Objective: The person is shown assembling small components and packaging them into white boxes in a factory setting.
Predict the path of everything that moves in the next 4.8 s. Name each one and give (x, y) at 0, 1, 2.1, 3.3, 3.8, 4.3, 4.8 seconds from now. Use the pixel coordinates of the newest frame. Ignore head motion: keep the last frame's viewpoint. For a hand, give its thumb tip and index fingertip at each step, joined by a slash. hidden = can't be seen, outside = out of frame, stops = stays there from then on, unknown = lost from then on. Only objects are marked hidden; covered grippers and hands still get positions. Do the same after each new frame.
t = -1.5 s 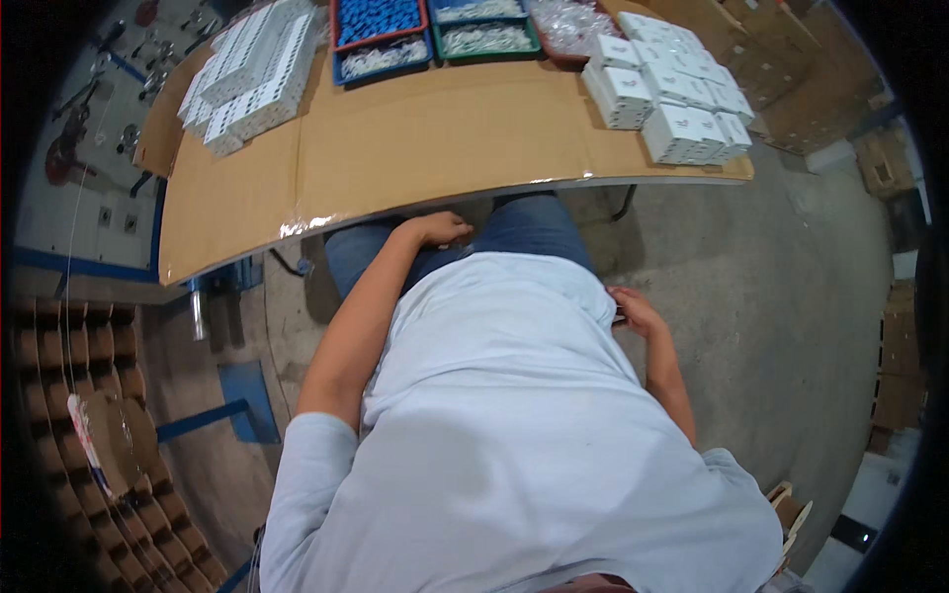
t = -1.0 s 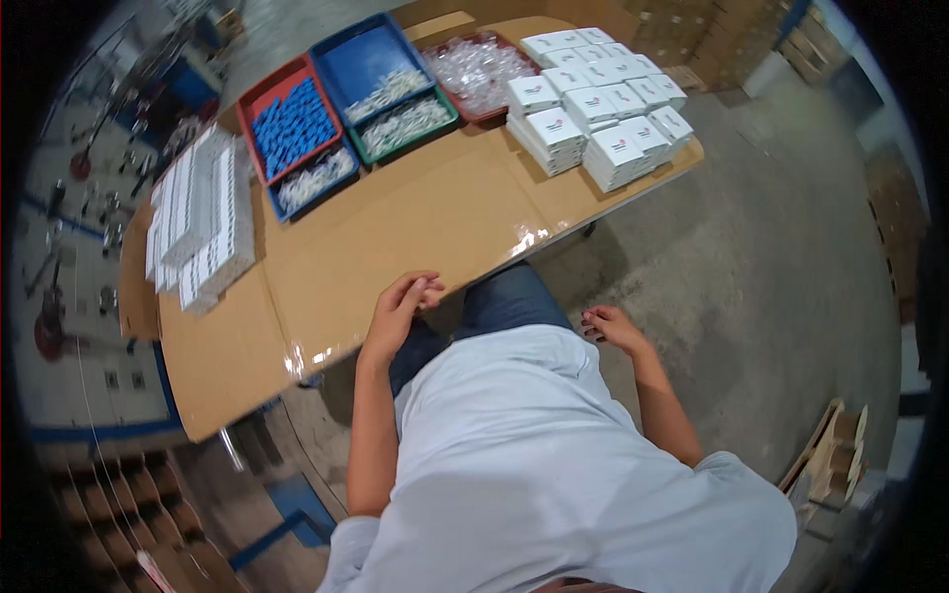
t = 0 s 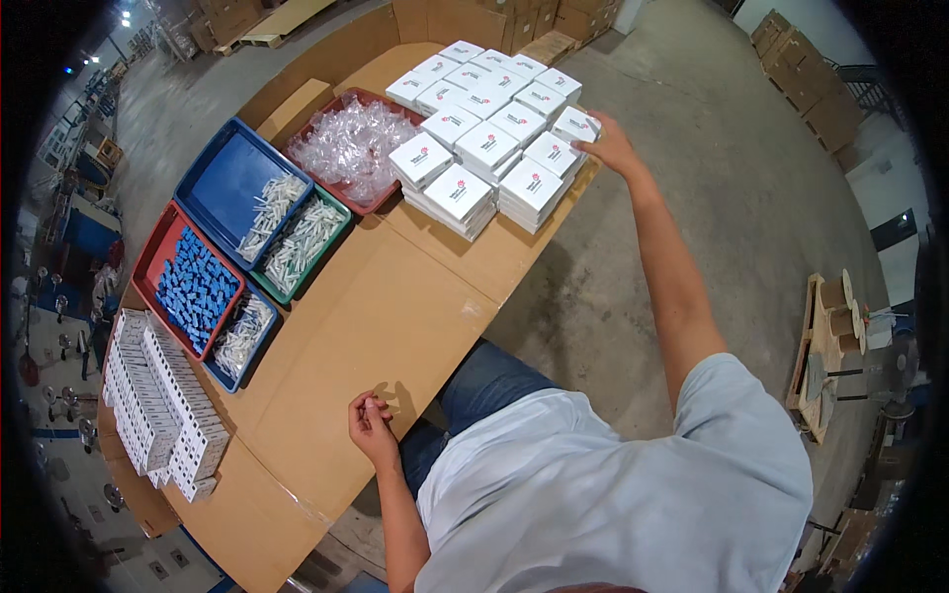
small white box with red logo: (577, 126) (562, 149) (434, 269) (367, 365) (376, 362) (370, 378) (360, 359)
left hand: (366, 398)/(371, 392) (376, 395)/(378, 392) (451, 315)/(413, 284) (372, 369)/(356, 334) (389, 364)/(314, 325) (426, 379)/(317, 336) (384, 343)/(333, 307)
right hand: (575, 143)/(589, 112) (566, 189)/(583, 112) (457, 279)/(435, 259) (406, 355)/(383, 331) (419, 356)/(397, 328) (414, 376)/(412, 350) (405, 391)/(385, 329)

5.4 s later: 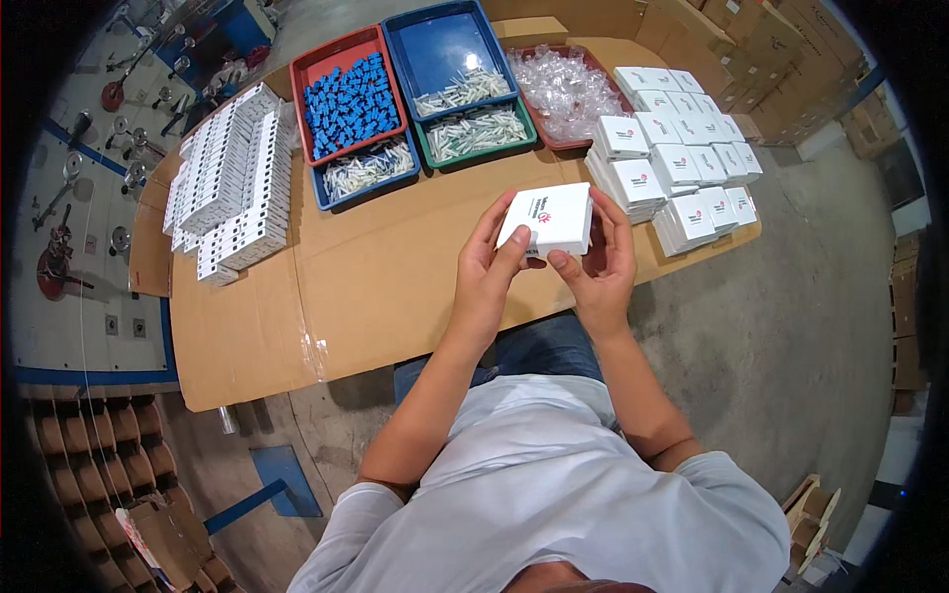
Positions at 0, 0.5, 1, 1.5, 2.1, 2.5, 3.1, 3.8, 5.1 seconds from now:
small white box with red logo: (546, 221) (524, 229) (496, 245) (505, 252) (519, 260) (519, 266) (521, 265) (500, 274) (459, 329)
left hand: (520, 227)/(514, 194) (467, 216)/(521, 222) (486, 243)/(491, 229) (498, 254)/(502, 227) (515, 264)/(512, 228) (516, 268)/(509, 231) (515, 269)/(509, 234) (511, 290)/(483, 228) (467, 397)/(464, 296)
right hand: (547, 255)/(591, 191) (543, 257)/(562, 210) (505, 287)/(511, 241) (496, 309)/(499, 234) (510, 315)/(511, 239) (517, 312)/(514, 246) unknown

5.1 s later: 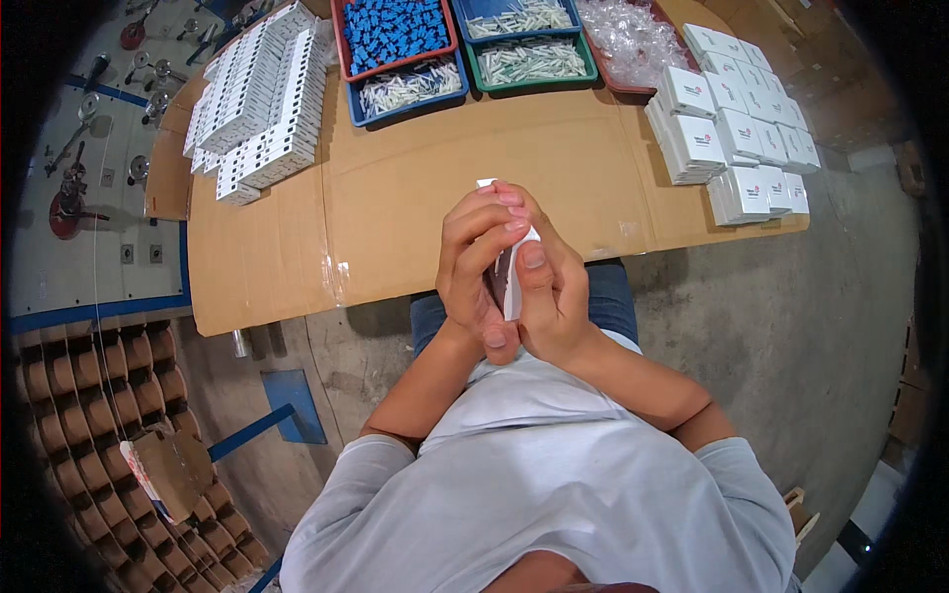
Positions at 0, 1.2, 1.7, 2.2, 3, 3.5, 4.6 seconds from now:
small white box with red logo: (509, 261) (544, 251) (538, 217) (537, 209) (548, 213) (550, 219) (531, 230)
left hand: (509, 342)/(519, 223) (590, 263)/(543, 195) (505, 249)/(497, 156) (531, 205)/(537, 183) (543, 221)/(554, 201) (539, 222)/(556, 211) (495, 203)/(540, 199)
right hand: (520, 247)/(502, 189) (612, 292)/(530, 214) (538, 279)/(540, 176) (540, 260)/(532, 177) (557, 258)/(541, 189) (569, 251)/(545, 189) (518, 290)/(519, 196)

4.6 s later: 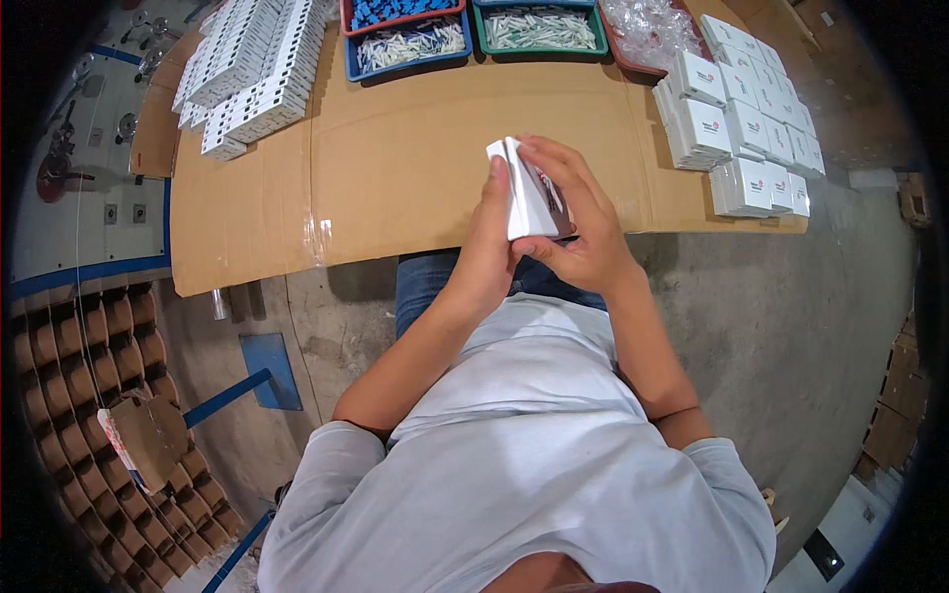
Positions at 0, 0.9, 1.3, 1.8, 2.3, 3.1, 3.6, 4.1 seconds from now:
small white box with red logo: (529, 191) (573, 182) (557, 173) (508, 168) (495, 177) (485, 180) stops
left hand: (494, 159)/(540, 162) (552, 165)/(581, 175) (535, 156)/(556, 152) (455, 149)/(529, 160) (458, 169)/(535, 166) (470, 169)/(517, 172) (469, 167)/(517, 172) (482, 173)/(516, 176)
right hand: (511, 254)/(520, 154) (606, 220)/(580, 143) (604, 197)/(564, 122) (533, 195)/(525, 150) (525, 201)/(515, 155) (513, 201)/(504, 166) stops

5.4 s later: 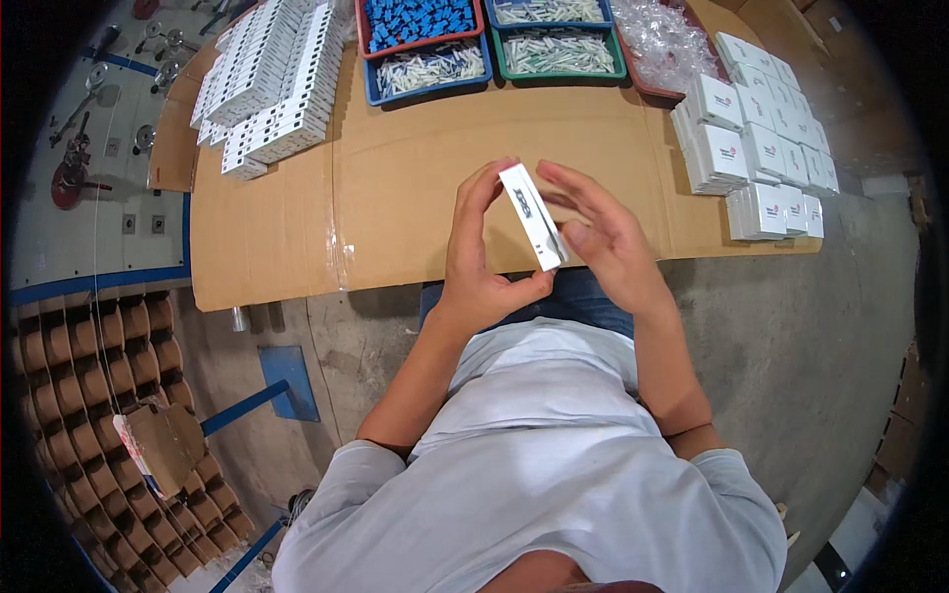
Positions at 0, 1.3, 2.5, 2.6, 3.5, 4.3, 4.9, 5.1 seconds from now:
small white box with red logo: (532, 216) (507, 258) (515, 270) (517, 271) (526, 274) (490, 235) (512, 214) (520, 217)
left hand: (547, 266)/(498, 163) (514, 301)/(498, 201) (527, 328)/(513, 223) (534, 331)/(517, 227) (540, 348)/(521, 228) (482, 235)/(472, 175) (458, 180)/(528, 182) (480, 183)/(534, 187)
right hand: (559, 223)/(550, 168) (520, 245)/(493, 220) (520, 245)/(503, 206) (528, 245)/(505, 209) (549, 237)/(511, 221) (551, 230)/(526, 187) (518, 264)/(520, 201) (519, 257)/(525, 192)

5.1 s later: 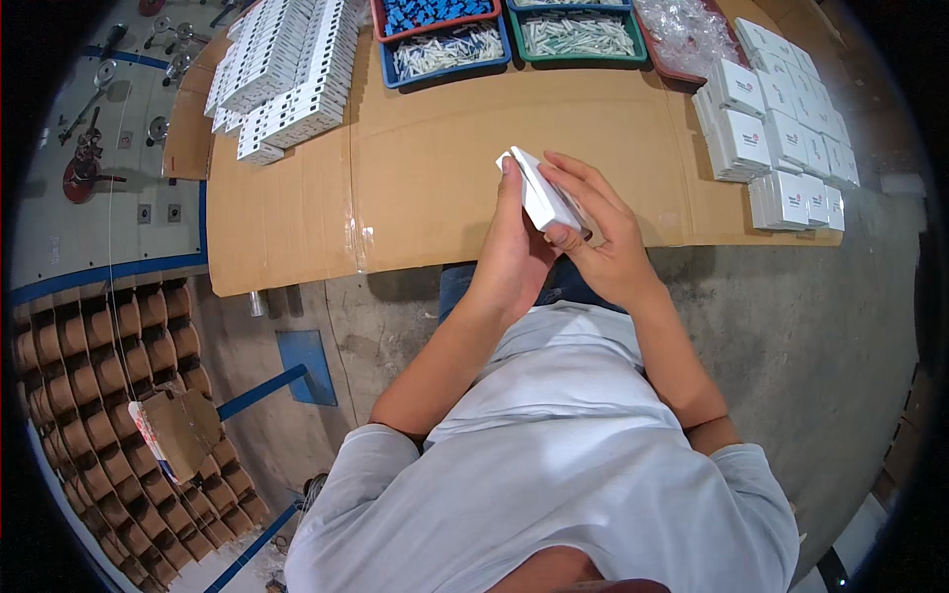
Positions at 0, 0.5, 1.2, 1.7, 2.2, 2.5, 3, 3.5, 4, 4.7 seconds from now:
left hand: (502, 159)/(556, 165) (512, 173)/(549, 173) (516, 182)/(558, 191) (521, 191)/(556, 187) (489, 169)/(543, 177) (483, 171)/(537, 183) (576, 215)/(508, 143) (584, 247)/(521, 153) (579, 240)/(517, 156) (501, 178)/(549, 184)
right hand: (541, 235)/(548, 169) (531, 237)/(534, 160) (543, 233)/(534, 172) (565, 225)/(539, 172) (591, 185)/(558, 163) (578, 185)/(544, 178) (595, 182)/(561, 159) (572, 218)/(557, 166) (572, 207)/(553, 161) (535, 238)/(538, 169)

